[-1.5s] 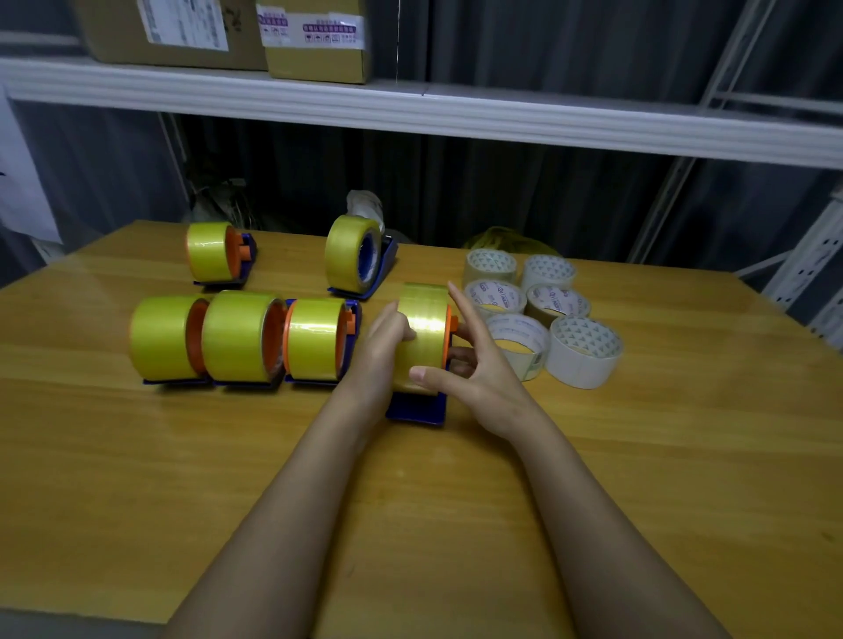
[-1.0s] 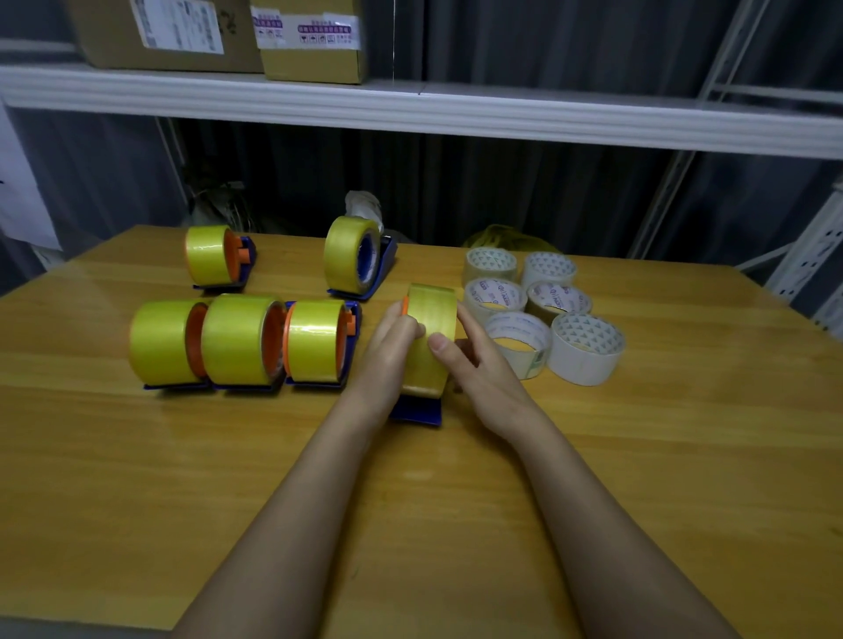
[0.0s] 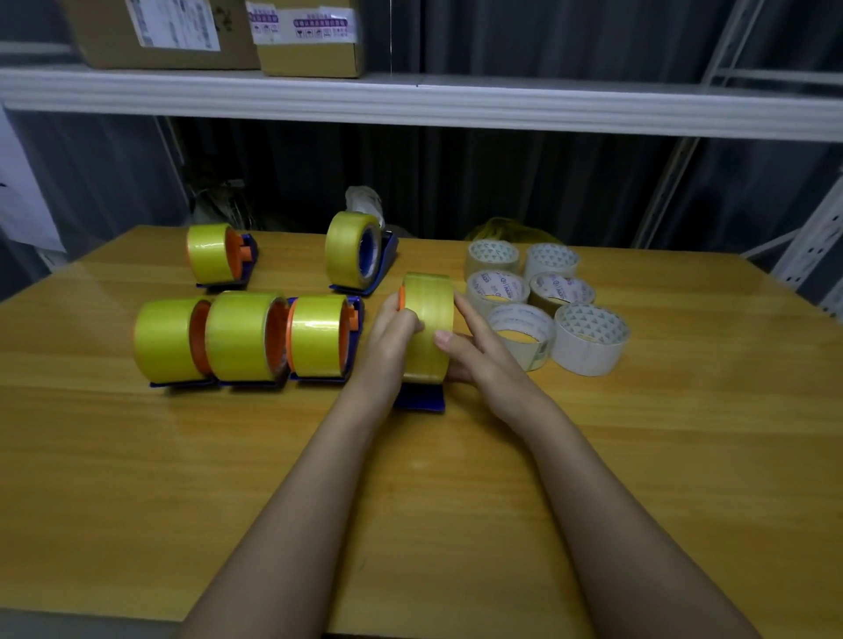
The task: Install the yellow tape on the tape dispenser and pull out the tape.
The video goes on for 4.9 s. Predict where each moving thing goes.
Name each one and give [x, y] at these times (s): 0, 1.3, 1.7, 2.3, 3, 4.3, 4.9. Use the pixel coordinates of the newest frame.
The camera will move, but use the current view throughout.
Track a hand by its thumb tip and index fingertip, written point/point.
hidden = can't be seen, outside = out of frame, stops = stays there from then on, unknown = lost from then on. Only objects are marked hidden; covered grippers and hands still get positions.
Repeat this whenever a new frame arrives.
left hand: [426, 316]/[428, 300] [423, 318]/[429, 299] [416, 325]/[415, 305] [429, 330]/[426, 296] [413, 330]/[422, 301] stops
right hand: [427, 334]/[444, 286] [442, 324]/[448, 281] [413, 366]/[441, 283] [441, 316]/[446, 282] [433, 335]/[446, 284] [432, 330]/[450, 273] [417, 349]/[447, 273]

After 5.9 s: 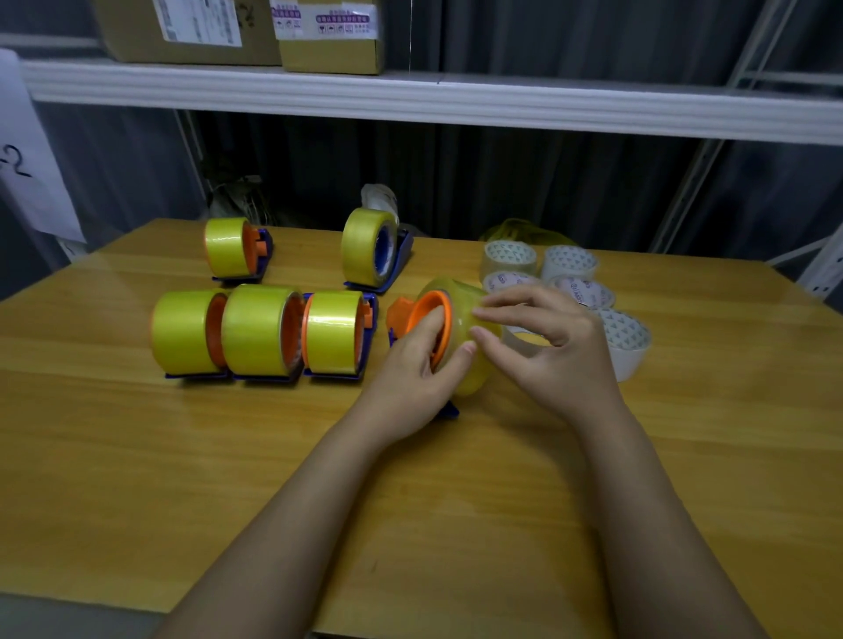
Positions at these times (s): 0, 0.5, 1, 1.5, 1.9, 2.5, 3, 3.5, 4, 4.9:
yellow tape dispenser with orange hub: [445, 339] [441, 338] [445, 340] [444, 340] [444, 340] [441, 341] [438, 345] [443, 349] [440, 357] [436, 354]
left hand: [473, 338]/[457, 308] [481, 327]/[460, 316] [473, 334]/[461, 331] [476, 337]/[486, 324] [474, 335]/[482, 327] [469, 331]/[478, 327] [458, 319]/[449, 339] [459, 318]/[451, 336] [443, 310]/[449, 350] [424, 297]/[412, 365]
right hand: [476, 323]/[474, 311] [470, 323]/[464, 301] [477, 317]/[474, 310] [485, 314]/[477, 305] [482, 315]/[476, 304] [485, 316]/[478, 306] [474, 321]/[466, 309] [471, 315]/[474, 316] [459, 317]/[469, 330] [442, 324]/[463, 336]

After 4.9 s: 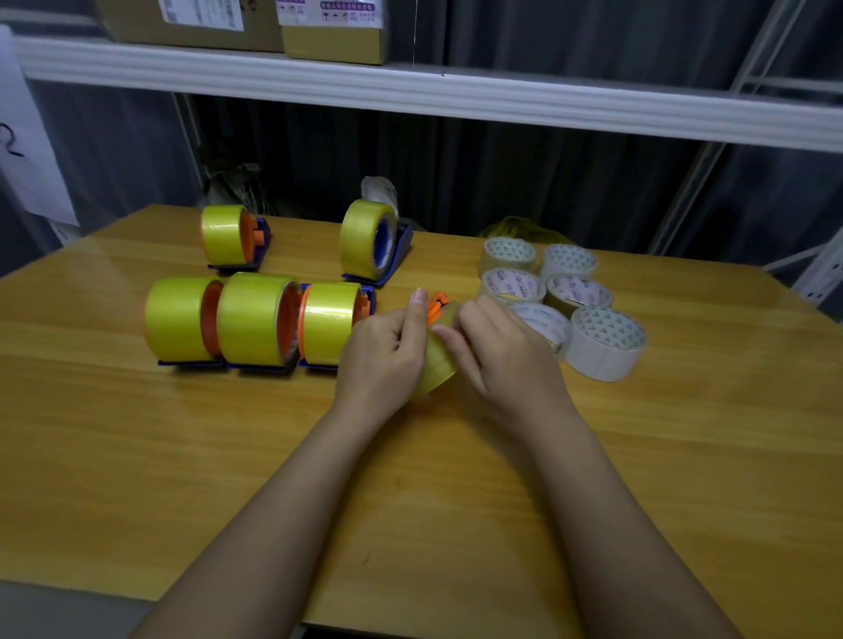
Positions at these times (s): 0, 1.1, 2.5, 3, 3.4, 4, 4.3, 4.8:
yellow tape dispenser with orange hub: [433, 349] [436, 351] [448, 364] [447, 367] [444, 366] [455, 373] [457, 376] [442, 370]
left hand: [424, 292]/[409, 360] [420, 293]/[407, 358] [429, 296]/[442, 303] [439, 289]/[448, 322] [433, 291]/[431, 332] [486, 308]/[468, 339] [476, 320]/[477, 338] [481, 372]/[453, 365]
right hand: [441, 319]/[461, 332] [477, 301]/[474, 333] [519, 296]/[510, 333] [518, 289]/[507, 331] [531, 301]/[521, 337] [538, 273]/[525, 307] [539, 277]/[527, 310] [541, 285]/[529, 323]

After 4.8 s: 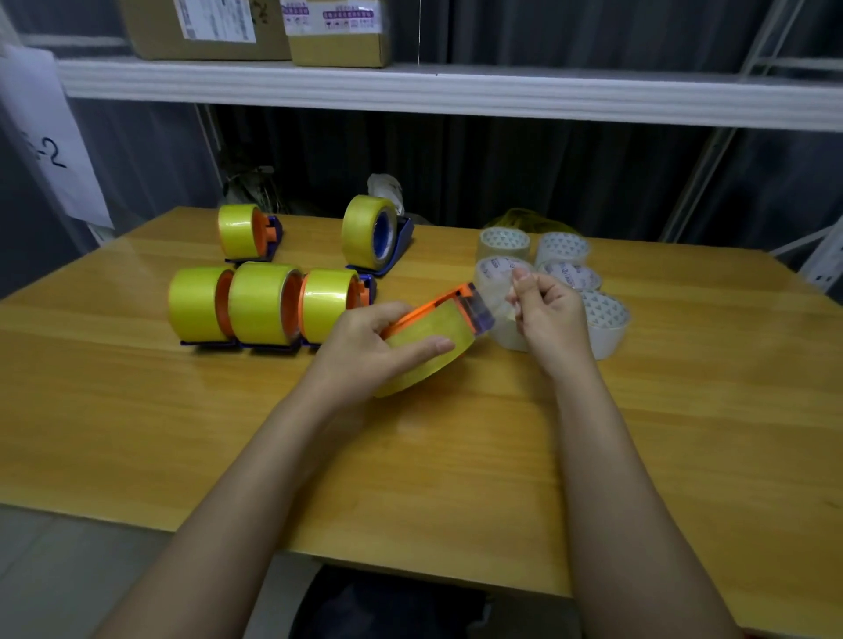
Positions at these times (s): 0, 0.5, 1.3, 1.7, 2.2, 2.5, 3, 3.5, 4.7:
yellow tape dispenser with orange hub: [424, 343] [416, 347] [407, 377] [396, 383] [399, 381] [404, 380] [383, 374] [391, 367] [390, 377]
left hand: [452, 340]/[432, 337] [432, 344]/[419, 342] [422, 384]/[415, 373] [410, 392]/[407, 378] [411, 387]/[410, 373] [411, 387]/[412, 376] [370, 359]/[382, 354] [379, 319]/[368, 352] [383, 353]/[367, 375]
right hand: [518, 266]/[507, 300] [512, 271]/[501, 304] [520, 326]/[509, 334] [507, 343]/[483, 356] [511, 344]/[506, 348] [519, 327]/[517, 335] [550, 311]/[550, 319] [556, 319]/[556, 332] [550, 326]/[549, 329]

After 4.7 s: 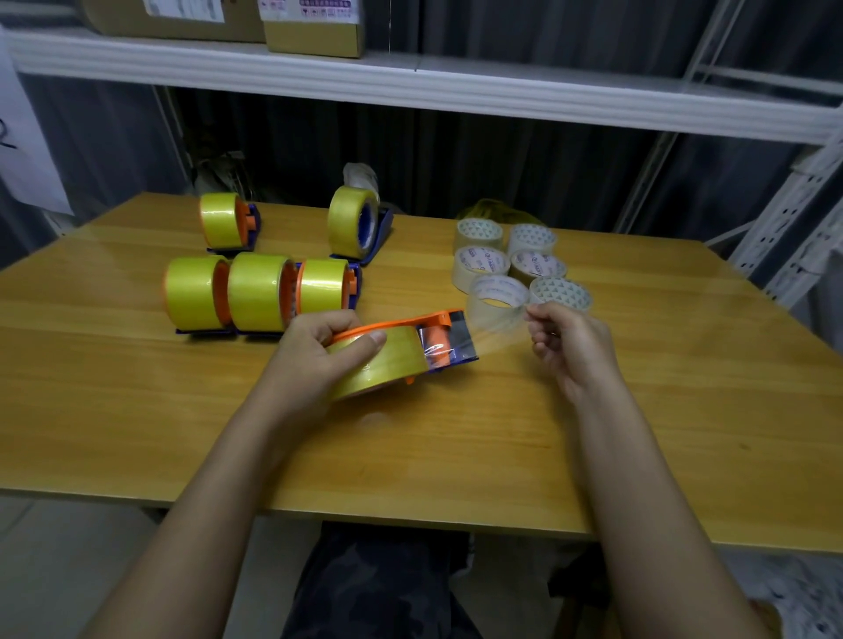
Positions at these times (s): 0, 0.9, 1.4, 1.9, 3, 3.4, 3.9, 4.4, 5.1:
yellow tape dispenser with orange hub: [390, 356] [381, 349] [394, 342] [416, 333] stops
left hand: [388, 334]/[373, 354] [365, 321]/[349, 350] [370, 310]/[351, 344] [398, 293]/[389, 333] [483, 292]/[445, 250] [468, 287]/[432, 261] [472, 294]/[432, 258] stops
right hand: [526, 308]/[526, 311] [505, 284]/[500, 285] [526, 279]/[515, 284] [550, 214]/[537, 226] [516, 199]/[504, 211] [528, 276]/[518, 280] [488, 245]/[479, 268] [473, 250]/[470, 267] [482, 232]/[486, 233]

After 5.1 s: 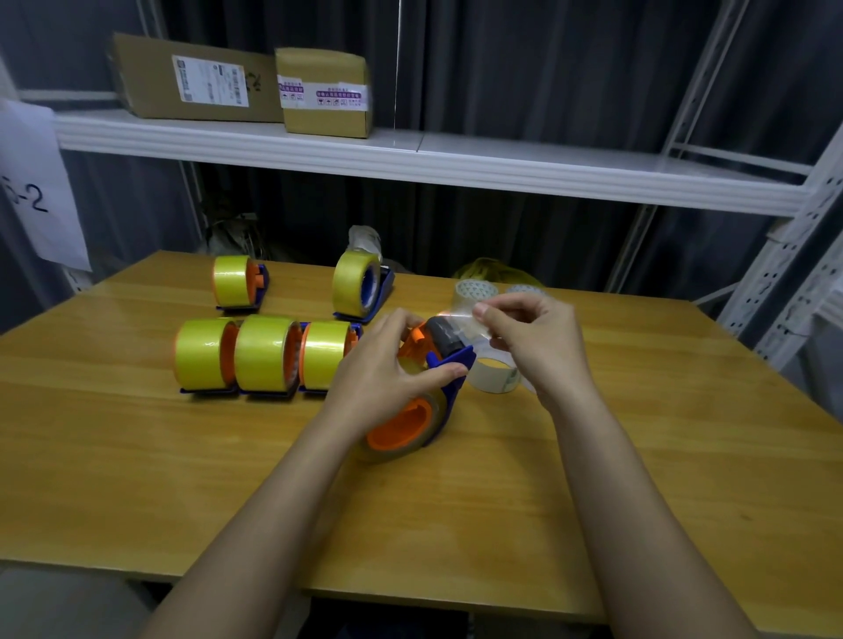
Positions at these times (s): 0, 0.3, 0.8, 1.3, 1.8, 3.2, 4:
yellow tape dispenser with orange hub: [411, 398] [410, 398] [410, 400] [407, 398] [407, 397] [424, 300] [386, 276]
left hand: [467, 365]/[431, 328] [465, 364]/[429, 327] [465, 365]/[429, 326] [464, 361]/[427, 325] [462, 357]/[423, 323] [407, 273]/[417, 304] [371, 246]/[347, 247]
right hand: [477, 303]/[480, 303] [474, 314]/[471, 317] [461, 326]/[455, 338] [493, 304]/[479, 297] [479, 350]/[458, 344] [425, 282]/[421, 283] [389, 242]/[389, 270]

